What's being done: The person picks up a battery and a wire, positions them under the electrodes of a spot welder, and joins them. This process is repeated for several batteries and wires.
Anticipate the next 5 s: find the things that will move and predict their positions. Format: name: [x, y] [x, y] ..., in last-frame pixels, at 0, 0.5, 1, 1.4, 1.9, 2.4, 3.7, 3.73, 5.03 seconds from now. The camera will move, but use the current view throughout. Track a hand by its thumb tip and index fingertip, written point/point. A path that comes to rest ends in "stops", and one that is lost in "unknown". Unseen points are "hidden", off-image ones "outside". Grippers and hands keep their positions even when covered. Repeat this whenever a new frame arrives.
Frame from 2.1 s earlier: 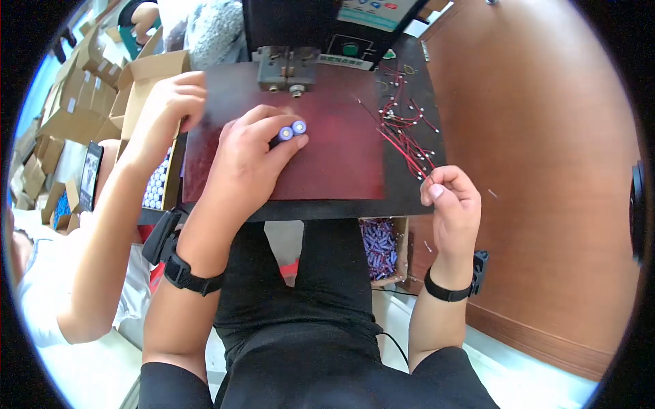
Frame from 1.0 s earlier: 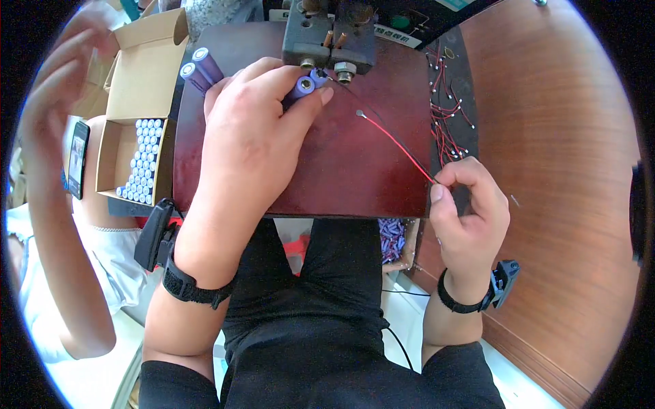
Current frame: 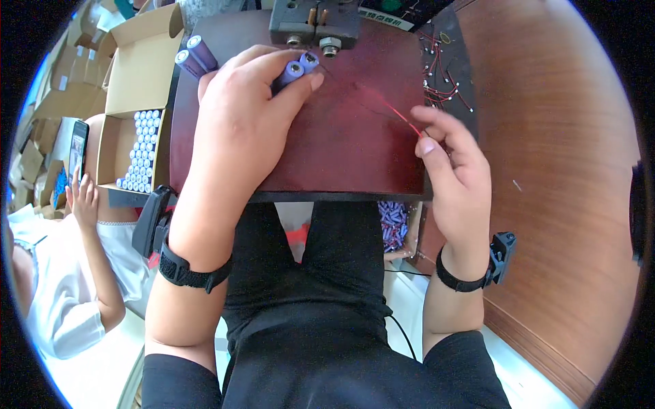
purple cylindrical battery: [308, 63] [277, 96] [296, 113] [309, 107] [301, 81] [306, 66] [375, 176] [394, 195] hidden
purple cylindrical battery: [290, 74] [258, 106] hidden hidden hidden hidden [268, 115] [269, 115] [281, 100]
red and black wire: [403, 119] [395, 89] [389, 88] [376, 103] [371, 111] [376, 103] [438, 196] [453, 213] hidden
left hand: [314, 78]/[295, 63] [309, 110]/[296, 83] [319, 122]/[313, 101] [313, 121]/[306, 92] [308, 93]/[293, 70] [316, 78]/[296, 67] [292, 124]/[295, 66] [284, 123]/[288, 61] [298, 107]/[298, 77]
right hand: [424, 141]/[417, 132] [414, 117]/[415, 112] [407, 110]/[407, 105] [393, 119]/[395, 110] [388, 131]/[397, 121] [391, 123]/[399, 111] [449, 208]/[458, 202] [458, 225]/[467, 220] [507, 102]/[504, 98]

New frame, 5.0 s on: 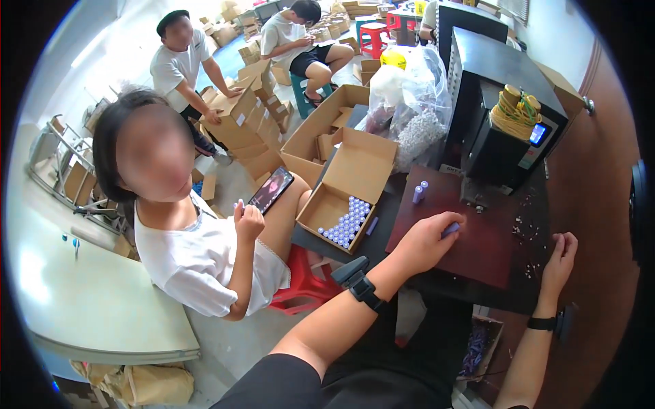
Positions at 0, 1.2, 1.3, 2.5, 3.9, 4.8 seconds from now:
purple cylindrical battery: [450, 229] [422, 299] [421, 300] [453, 229] [463, 209] [464, 206]
red and black wire: hidden [477, 292] [477, 295] [490, 256] [488, 232] [487, 229]
left hand: [458, 234]/[460, 220] [443, 303]/[431, 305] [441, 306]/[428, 308] [455, 236]/[453, 222] [467, 217]/[460, 211] [468, 216]/[455, 209]
right hand: [561, 236]/[561, 234] [485, 272]/[486, 269] [482, 277]/[484, 272] [495, 254]/[500, 256] [490, 232]/[493, 231] [493, 227]/[492, 227]

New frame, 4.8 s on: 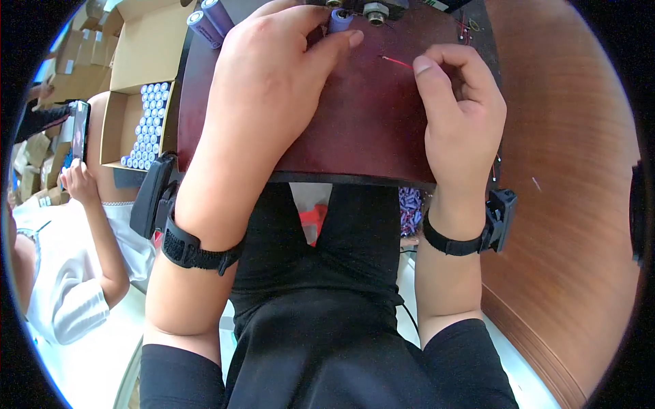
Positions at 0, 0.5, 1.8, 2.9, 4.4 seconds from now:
purple cylindrical battery: [340, 21] [330, 48] [343, 29] [447, 240] hidden
purple cylindrical battery: [219, 16] [219, 16] [219, 16] [214, 11] [328, 60]
purple cylindrical battery: [206, 30] [206, 30] [206, 30] [200, 25] [309, 75]
red and black wire: [405, 64] [391, 70] [388, 26] [467, 239] hidden
left hand: [353, 41]/[319, 32] [348, 58]/[329, 34] [342, 50]/[330, 27] [227, 19]/[211, 2] [337, 80]/[330, 52]
right hand: [420, 62]/[419, 61] [407, 81]/[409, 67] [399, 31]/[424, 21] [472, 244]/[472, 236] [516, 171]/[519, 169]

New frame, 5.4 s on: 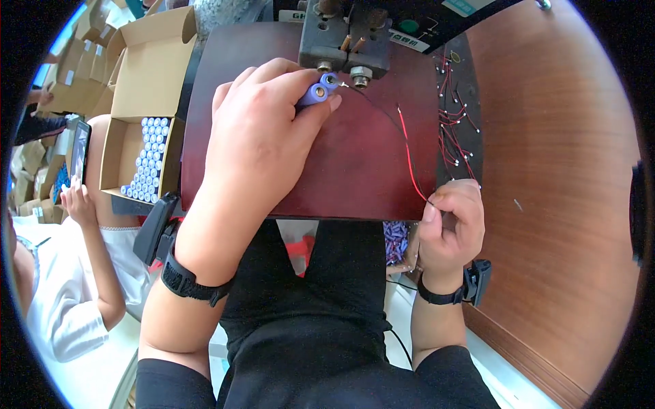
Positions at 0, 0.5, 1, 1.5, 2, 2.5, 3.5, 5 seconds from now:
purple cylindrical battery: [329, 82] [334, 74] [332, 75] [333, 72] [332, 73] [329, 80] [296, 177] [328, 115]
purple cylindrical battery: [313, 96] [317, 87] [317, 87] [316, 84] [316, 84] [311, 92] [266, 189] hidden
red and black wire: [410, 169] [402, 164] [400, 163] [400, 158] [401, 154] [389, 149] [365, 185] [382, 113]
left hand: [328, 102]/[312, 86] [334, 94]/[306, 85] [335, 95]/[305, 88] [339, 93]/[305, 87] [337, 91]/[309, 81] [334, 101]/[312, 81] [317, 192]/[306, 153] [335, 119]/[322, 101]
right hand: [422, 203]/[436, 198] [417, 197]/[429, 192] [416, 196]/[427, 192] [415, 193]/[427, 187] [418, 189]/[428, 184] [408, 151]/[408, 133] [399, 188]/[394, 173] [393, 123]/[405, 119]

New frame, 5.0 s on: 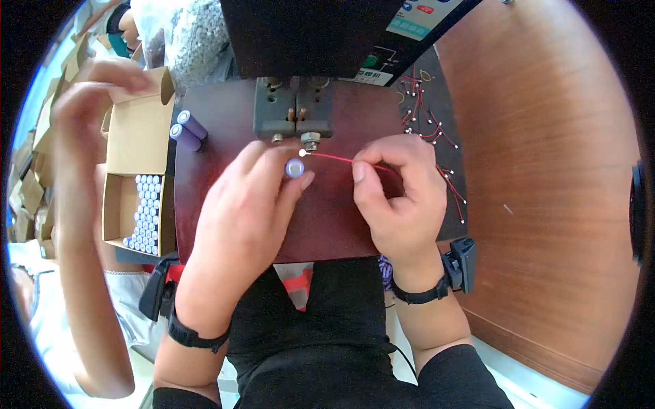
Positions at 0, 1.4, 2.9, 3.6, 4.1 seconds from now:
purple cylindrical battery: [295, 169] [292, 141] hidden hidden hidden
purple cylindrical battery: hidden [279, 152] [250, 156] [269, 175] [270, 191]
red and black wire: [343, 160] [338, 139] hidden hidden hidden
red and black wire: hidden hidden [415, 161] [442, 203] [380, 227]
left hand: [302, 172]/[288, 155] [304, 150]/[283, 144] [277, 142]/[275, 135] [272, 179]/[267, 135] [281, 205]/[271, 178]
right hand: [356, 167]/[365, 163] [347, 144]/[352, 139] [430, 172]/[432, 168] [471, 204]/[472, 197] [399, 218]/[399, 211]

